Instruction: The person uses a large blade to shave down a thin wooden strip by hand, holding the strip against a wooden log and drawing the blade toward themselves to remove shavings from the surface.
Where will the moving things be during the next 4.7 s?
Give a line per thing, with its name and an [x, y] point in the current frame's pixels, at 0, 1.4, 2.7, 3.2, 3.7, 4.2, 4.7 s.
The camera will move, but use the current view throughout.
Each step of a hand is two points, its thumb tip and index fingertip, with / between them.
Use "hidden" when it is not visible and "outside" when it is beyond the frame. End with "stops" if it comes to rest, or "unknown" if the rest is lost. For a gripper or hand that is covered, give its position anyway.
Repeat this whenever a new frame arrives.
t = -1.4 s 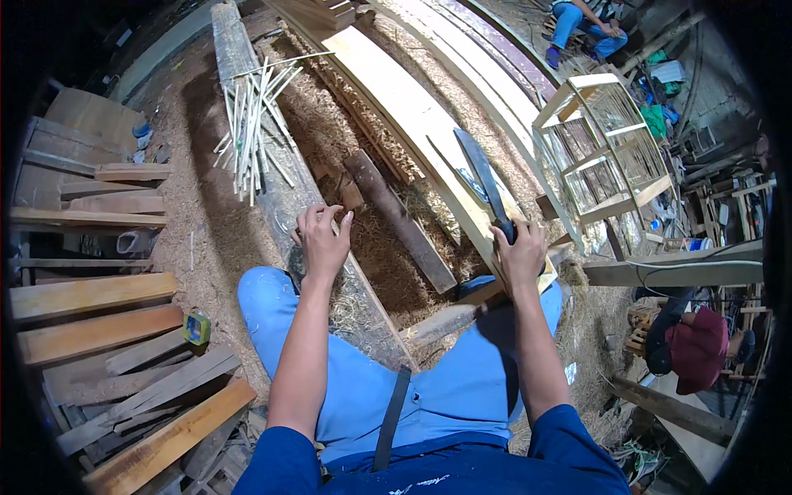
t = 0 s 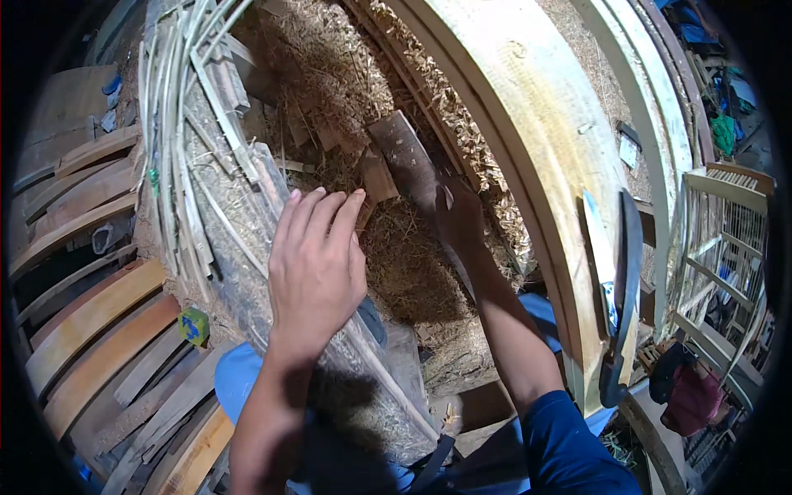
thin wooden strip: hidden [434, 141] [402, 240] [405, 229] [374, 261] [393, 356] [394, 345]
left hand: [348, 238]/[357, 198] [319, 243]/[344, 213] [363, 233]/[345, 230] [340, 212]/[337, 205] [241, 230]/[238, 192] [253, 347]/[253, 337] [307, 414]/[312, 411]
right hand: [441, 189]/[440, 175] [454, 181]/[455, 175] [452, 249]/[455, 252] [489, 236]/[484, 244] [496, 259]/[479, 270] [542, 337]/[521, 332] [601, 367]/[616, 358]

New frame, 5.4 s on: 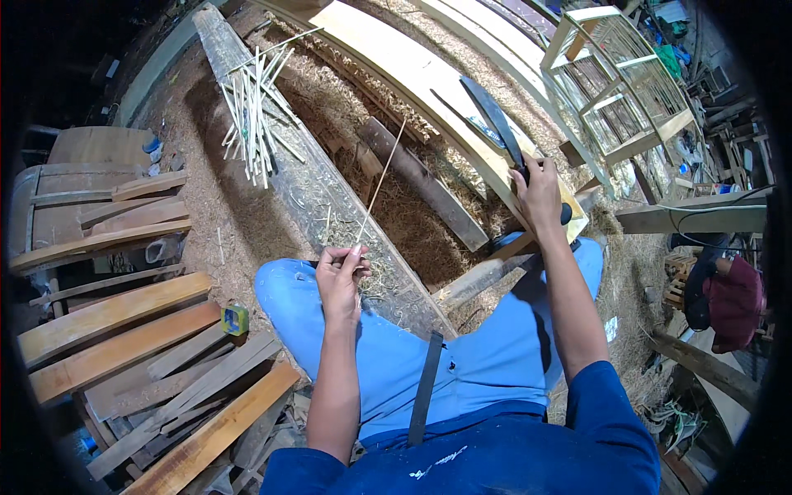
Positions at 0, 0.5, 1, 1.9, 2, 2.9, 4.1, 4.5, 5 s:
large machete with black handle: [511, 146] [527, 128] [479, 140] [457, 179] [451, 185] [475, 188] [383, 267] [388, 253] [389, 248]
thin wooden strip: [380, 183] [369, 183] [395, 204] [376, 222] [372, 222] [327, 173] [324, 319] [296, 277] [298, 272]
left hand: [353, 247]/[348, 250] [347, 249]/[352, 235] [355, 244]/[357, 242] [343, 218]/[344, 210] [350, 213]/[356, 206] [326, 184]/[335, 174] [349, 287]/[356, 274] [322, 260]/[328, 257] [302, 262]/[314, 261]
right hand: [515, 172]/[523, 153] [524, 158]/[534, 145] [462, 176]/[465, 173] [452, 215]/[452, 208] [445, 223]/[446, 213] [469, 222]/[465, 222] [411, 293]/[392, 271] [417, 283]/[403, 261] [416, 283]/[404, 257]

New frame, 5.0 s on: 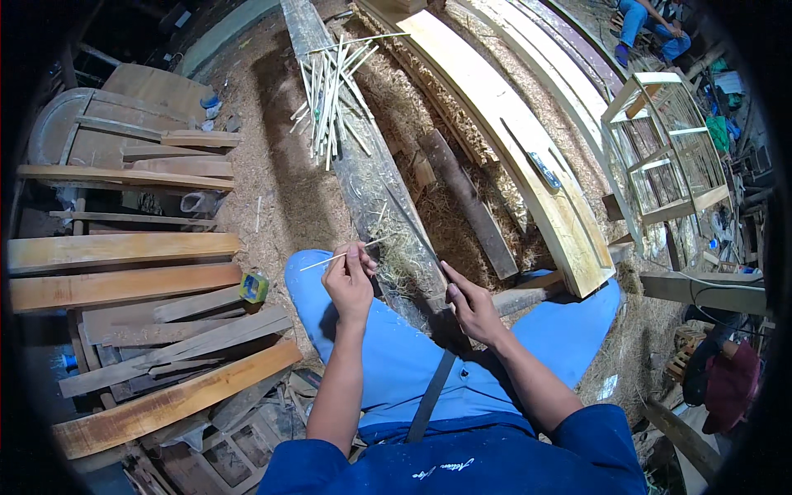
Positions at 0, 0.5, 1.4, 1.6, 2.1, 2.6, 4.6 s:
large machete with black handle: [432, 254] [409, 260] [407, 267] [408, 267] [420, 268] [420, 266] [431, 265]
thin wooden strip: [344, 254] [344, 253] [353, 251] [352, 251] [354, 255] [353, 247] [362, 240]
left hand: [351, 245]/[361, 247] [361, 242]/[361, 234] [362, 245]/[360, 237] [361, 242]/[360, 237] [362, 245]/[362, 237] [362, 241]/[361, 232] [370, 236]/[371, 229]
right hand: [449, 292]/[444, 266] [425, 296]/[420, 268] [433, 313]/[420, 272] [435, 311]/[423, 273] [436, 310]/[425, 272] [438, 313]/[427, 275] [450, 302]/[438, 269]

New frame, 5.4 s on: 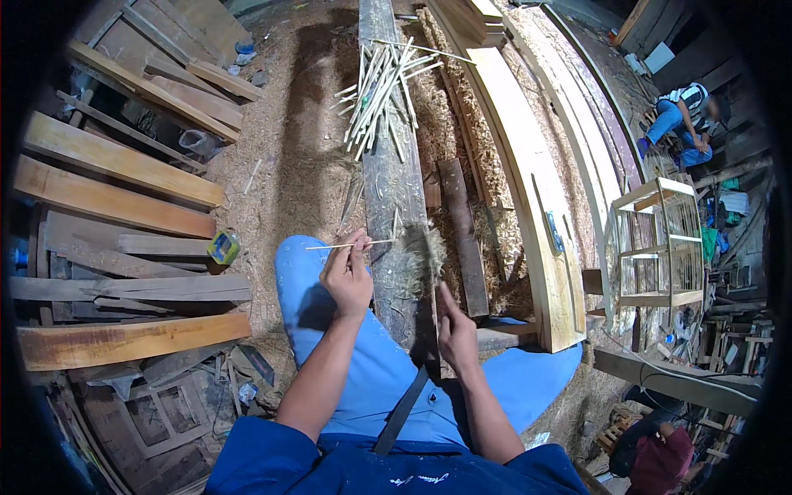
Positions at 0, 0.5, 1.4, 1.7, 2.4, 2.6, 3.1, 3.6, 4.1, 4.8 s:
large machete with black handle: [439, 278] [417, 279] [414, 279] [410, 280] [417, 286] [420, 289] [425, 290] [415, 285] [413, 284] [435, 289]
thin wooden strip: [350, 245] [369, 247] [372, 252] [373, 252] [367, 247] [370, 250] [367, 246] [366, 244] [364, 247] [364, 253]
left hand: [353, 241]/[356, 232] [376, 244]/[379, 238] [382, 248]/[386, 240] [379, 246]/[383, 240] [379, 245]/[383, 240] [380, 246]/[385, 241] [379, 244]/[383, 238] [376, 243]/[380, 238] [375, 242]/[378, 235] [372, 249]/[367, 239]
right hand: [444, 322]/[441, 286] [434, 326]/[429, 292] [429, 323]/[426, 290] [426, 324]/[425, 289] [425, 331]/[425, 297] [426, 331]/[427, 296] [427, 324]/[429, 291] [424, 325]/[424, 292] [423, 324]/[423, 290] [431, 327]/[438, 295]

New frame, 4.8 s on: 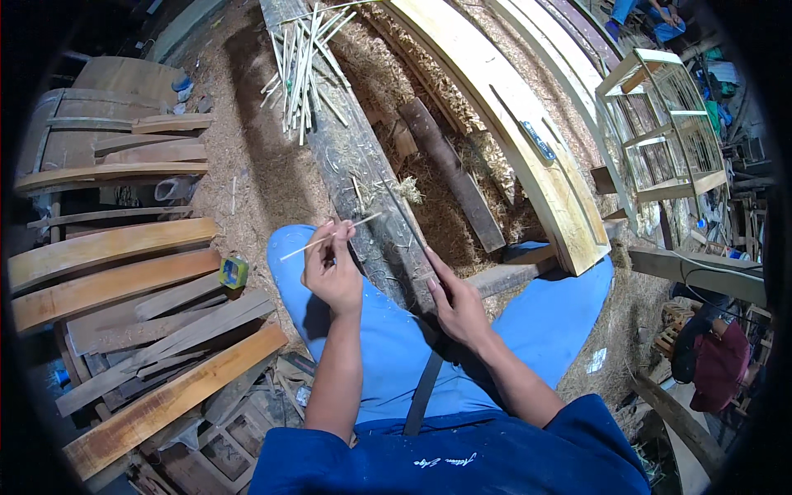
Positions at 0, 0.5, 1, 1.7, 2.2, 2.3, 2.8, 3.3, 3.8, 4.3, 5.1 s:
large machete with black handle: [422, 245] [390, 248] [404, 246] [406, 251] [420, 249] [416, 250] [421, 248] [416, 245] [375, 249] [415, 249] [381, 242]
thin wooden strip: [330, 236] [345, 230] [350, 234] [350, 234] [342, 228] [345, 234] [339, 226] [343, 239] [340, 234] stops
left hand: [336, 229]/[328, 221] [346, 228]/[342, 226] [355, 229]/[352, 230] [356, 229]/[353, 230] [351, 226]/[345, 225] [351, 227]/[347, 225] [346, 225]/[343, 221] [347, 232]/[347, 226] [340, 231]/[338, 224] [348, 229]/[346, 221] [346, 232]/[347, 225]
right hand: [430, 286]/[428, 249] [409, 294]/[401, 255] [417, 285]/[409, 247] [418, 290]/[411, 252] [422, 291]/[419, 252] [425, 291]/[421, 253] [423, 291]/[420, 253] [420, 283]/[416, 246] [404, 293]/[398, 254] [421, 289]/[417, 253] [401, 296]/[394, 257]

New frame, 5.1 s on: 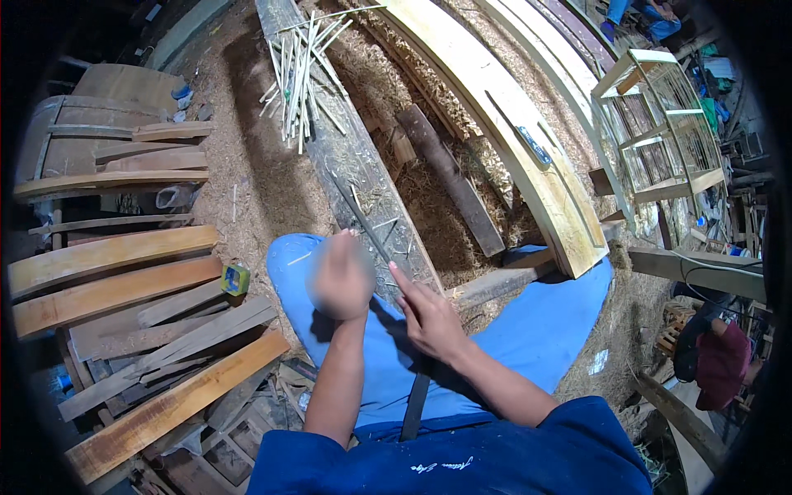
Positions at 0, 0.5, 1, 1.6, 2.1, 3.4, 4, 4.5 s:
large machete with black handle: [381, 250] [411, 257] [408, 263] [393, 256] [419, 250] [459, 237] [421, 262] [425, 261]
thin wooden strip: [343, 239] [349, 238] [347, 240] [349, 243] [343, 241] [354, 237] [352, 246] [366, 248]
left hand: [347, 240]/[347, 233] [351, 237]/[355, 231] [350, 236]/[352, 230] [352, 239]/[354, 232] [349, 237]/[353, 231] [366, 229]/[363, 225] [367, 242]/[366, 235] [372, 241]/[375, 237]
right hand: [402, 302]/[394, 264] [414, 302]/[408, 265] [422, 302]/[416, 265] [409, 301]/[405, 263] [422, 290]/[419, 254] [458, 289]/[465, 269] [443, 302]/[451, 307] [443, 304]/[455, 307]

